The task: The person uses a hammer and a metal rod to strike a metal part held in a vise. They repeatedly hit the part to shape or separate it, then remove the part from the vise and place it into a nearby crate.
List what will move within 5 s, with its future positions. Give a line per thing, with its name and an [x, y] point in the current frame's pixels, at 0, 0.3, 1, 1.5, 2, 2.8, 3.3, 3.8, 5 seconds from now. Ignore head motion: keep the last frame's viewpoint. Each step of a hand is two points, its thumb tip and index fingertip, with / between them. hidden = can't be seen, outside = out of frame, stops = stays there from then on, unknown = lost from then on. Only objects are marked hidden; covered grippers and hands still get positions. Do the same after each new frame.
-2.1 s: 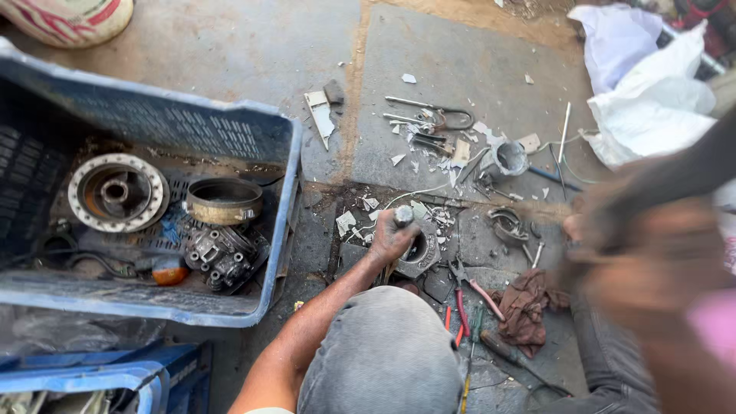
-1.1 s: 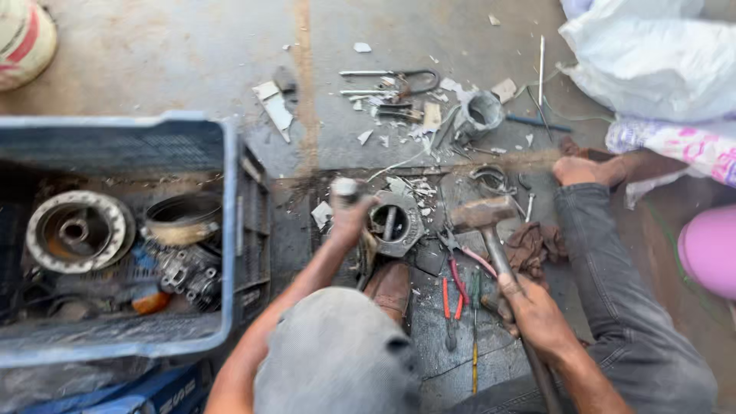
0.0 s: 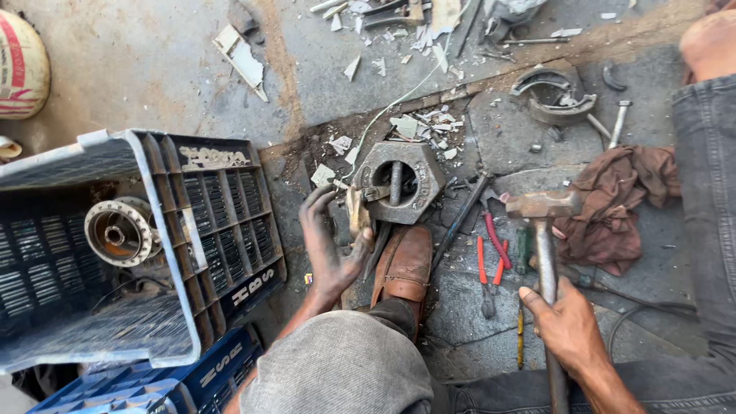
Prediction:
metal-handled sledge hammer: [546, 265] [495, 261] [480, 219] [426, 265] [594, 248] [516, 257] [510, 260] [489, 256] [457, 269]
round metal brake plate with lever: [357, 212] [355, 217] [352, 226] [357, 240] [367, 225] [322, 191] [318, 195] [337, 210] [337, 203]
left hand: [370, 227]/[336, 194] [380, 231]/[342, 194] [369, 249]/[335, 213] [377, 254]/[342, 220] [376, 271]/[340, 235] [334, 208]/[286, 209] [326, 218]/[299, 215] [339, 226]/[318, 222] [335, 200]/[327, 181]
right hand: [522, 292]/[536, 297] [476, 292]/[497, 298] [465, 254]/[470, 252] [422, 283]/[436, 264] [437, 266]/[454, 247] [497, 279]/[505, 286] [493, 281]/[502, 286] [476, 288]/[489, 287] [451, 301]/[473, 306]

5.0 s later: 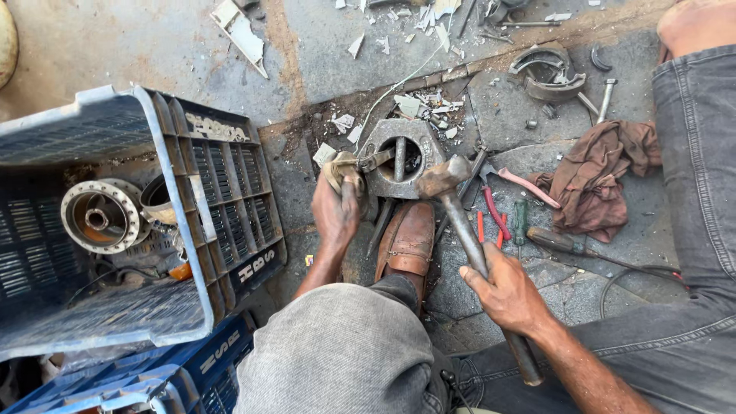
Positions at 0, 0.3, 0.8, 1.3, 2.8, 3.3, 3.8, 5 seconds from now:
metal-handled sledge hammer: [468, 239] [465, 237] [399, 202] [452, 183] [469, 224] [469, 219] stops
round metal brake plate with lever: [347, 178] [344, 172] [344, 177] [340, 177] [365, 200] [363, 204] [362, 206] [363, 178]
left hand: [347, 174]/[338, 156] [336, 154]/[341, 155] [330, 161]/[344, 162] [331, 164]/[339, 152] [381, 220]/[358, 187] [387, 223]/[362, 195] [366, 209]/[352, 195] [391, 193]/[360, 172]
right hand: [464, 270]/[484, 274] [458, 264]/[479, 267] [411, 226]/[419, 222] [416, 222]/[428, 207] [460, 235]/[474, 247] stops

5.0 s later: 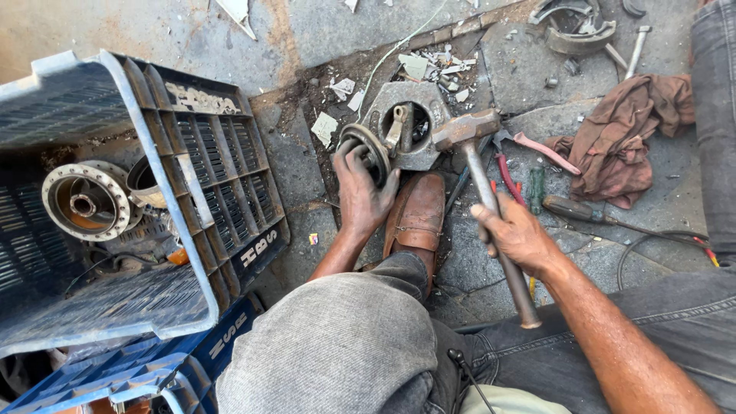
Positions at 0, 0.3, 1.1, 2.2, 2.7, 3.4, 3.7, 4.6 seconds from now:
metal-handled sledge hammer: [486, 192] [480, 199] [445, 187] [562, 208] [550, 201] [546, 205] [545, 206] [573, 203]
steel chisel rod: [460, 186] [460, 186] [460, 186] [490, 131] [482, 125] [391, 135] [410, 143] [416, 121]
round metal brake plate with lever: [367, 154] [368, 156] [371, 157] [435, 145] stops
left hand: [396, 169]/[362, 146] [396, 173]/[348, 143] [357, 126]/[352, 131] [459, 170]/[461, 154] [463, 175]/[454, 154] [384, 140]/[365, 130] [397, 140]/[381, 133] [429, 116]/[413, 128]
right hand: [474, 208]/[482, 220] [466, 225]/[481, 227] [442, 215]/[458, 208] [544, 223]/[553, 226] [534, 216]/[555, 230] [530, 220]/[551, 232] [528, 221]/[549, 232] [553, 245]/[570, 217]

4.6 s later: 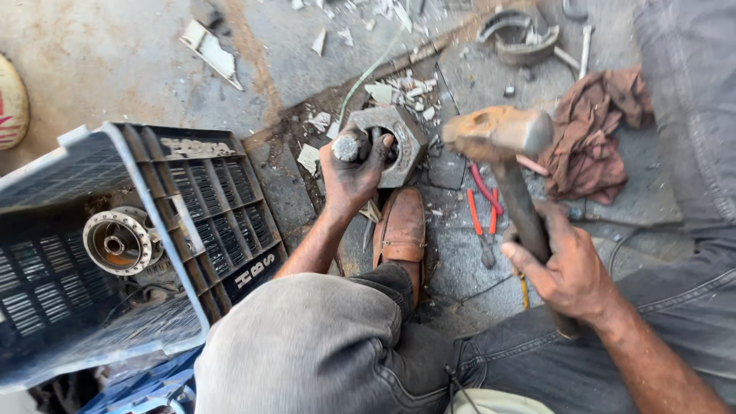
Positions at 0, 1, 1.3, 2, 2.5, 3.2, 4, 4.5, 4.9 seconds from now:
metal-handled sledge hammer: [520, 201] [546, 179] [498, 195] [506, 203] [508, 202] [506, 204] [491, 163] stops
steel chisel rod: [352, 147] [311, 191] [270, 192] [308, 180] [328, 174] [333, 200] [356, 194] [366, 192] [379, 192]
round metal brake plate with lever: [368, 207] [368, 207] [368, 207] [339, 190] [346, 177] [350, 198] [388, 211] [396, 213] [409, 213]
left hand: [385, 140]/[373, 152] [338, 169]/[334, 184] [306, 162]/[296, 182] [366, 201]/[308, 174] [352, 181]/[322, 167] [354, 200]/[340, 194] [379, 203]/[387, 178] [385, 199]/[391, 188] [394, 185]/[401, 183]
right hand: [503, 242]/[523, 214] [540, 219]/[521, 220] [486, 208]/[495, 225] [489, 216]/[504, 224] [490, 215]/[505, 221] [492, 218]/[518, 219] [396, 210]/[405, 175] [401, 201]/[409, 167] [418, 185]/[421, 161]

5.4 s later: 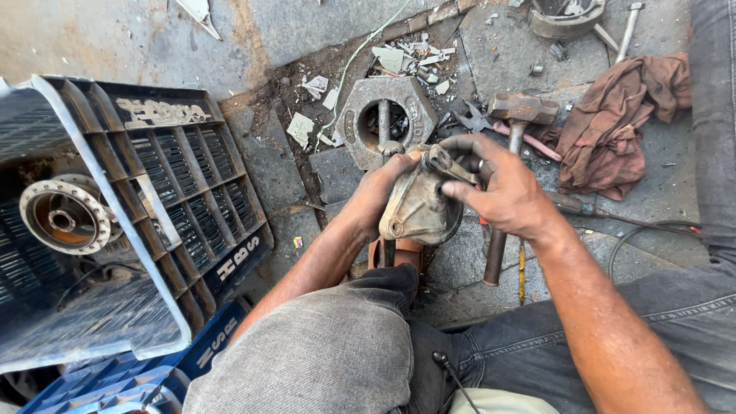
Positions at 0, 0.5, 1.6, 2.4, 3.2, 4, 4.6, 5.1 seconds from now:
steel chisel rod: [390, 195] [385, 203] [355, 178] [327, 137] [301, 156] [332, 165] [344, 151] [330, 155]
round metal brake plate with lever: [421, 198] [431, 189] [375, 156] [357, 128] [358, 121] [357, 120] [364, 110] [361, 112]
left hand: [410, 157]/[428, 165] [415, 160]/[418, 161] [375, 161]/[367, 173] [360, 129]/[342, 135] [289, 121]/[317, 149] [356, 137]/[360, 155] [375, 127]/[377, 140] [361, 128]/[371, 137]
right hand: [448, 185]/[447, 147] [449, 164]/[447, 135] [412, 165]/[420, 147] [395, 165]/[395, 137] [396, 165]/[400, 139] [394, 165]/[395, 141] [403, 115]/[405, 110] [414, 120]/[409, 85]

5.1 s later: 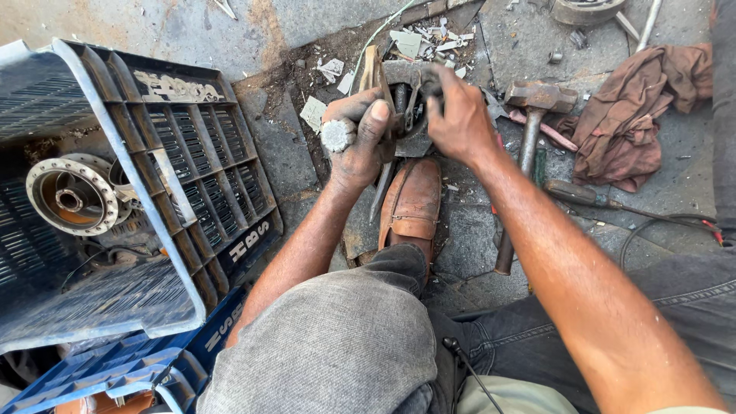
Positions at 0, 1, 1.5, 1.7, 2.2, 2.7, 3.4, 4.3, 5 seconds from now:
steel chisel rod: [351, 133] [352, 139] [353, 143] [351, 140] [341, 143] [340, 146] [346, 142] [226, 173] [345, 138]
left hand: [385, 105]/[392, 117] [393, 116]/[385, 127] [389, 112]/[381, 139] [383, 110]/[382, 137] [369, 114]/[379, 127] [371, 115]/[380, 131] [378, 110]/[384, 134] [219, 125]/[229, 137] [378, 130]/[349, 93]
right hand: [430, 104]/[426, 68] [424, 143]/[407, 110] [411, 137]/[412, 95] [414, 138]/[419, 95] [445, 112]/[403, 97] [424, 110]/[397, 87] [414, 134]/[416, 89] [415, 135]/[401, 93] [413, 140]/[405, 113]

